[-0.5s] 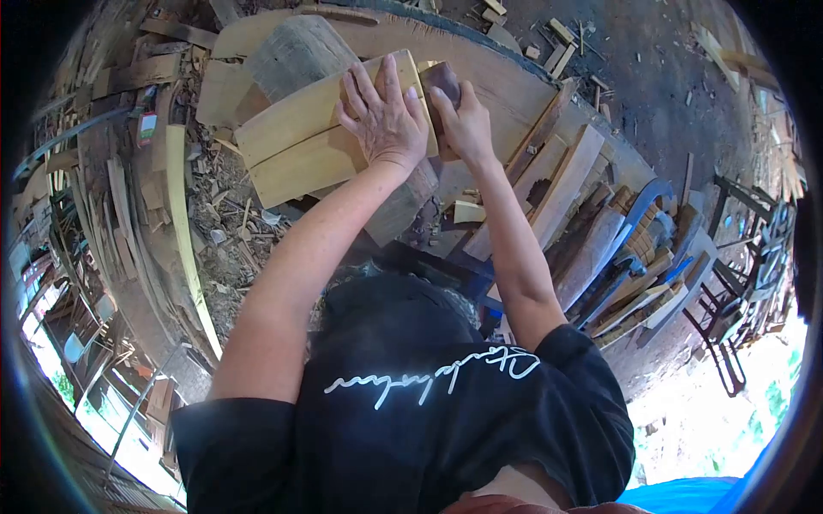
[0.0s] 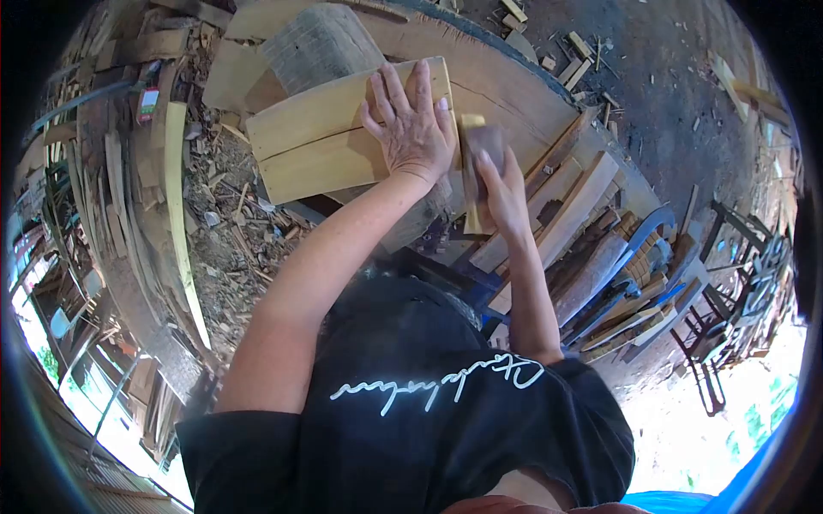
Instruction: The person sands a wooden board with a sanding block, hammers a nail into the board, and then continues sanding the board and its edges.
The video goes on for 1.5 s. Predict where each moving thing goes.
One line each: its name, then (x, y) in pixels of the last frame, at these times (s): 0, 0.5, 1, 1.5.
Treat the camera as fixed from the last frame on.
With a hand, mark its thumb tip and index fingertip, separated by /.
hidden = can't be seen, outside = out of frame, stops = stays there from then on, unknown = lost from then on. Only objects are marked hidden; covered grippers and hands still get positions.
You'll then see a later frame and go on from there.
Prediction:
wooden sanding block wrapped in brown sandpaper: (484, 167) (478, 161) (474, 114) (482, 177)
right hand: (481, 151)/(485, 146) (470, 145)/(489, 144) (470, 105)/(486, 106) (475, 171)/(491, 167)

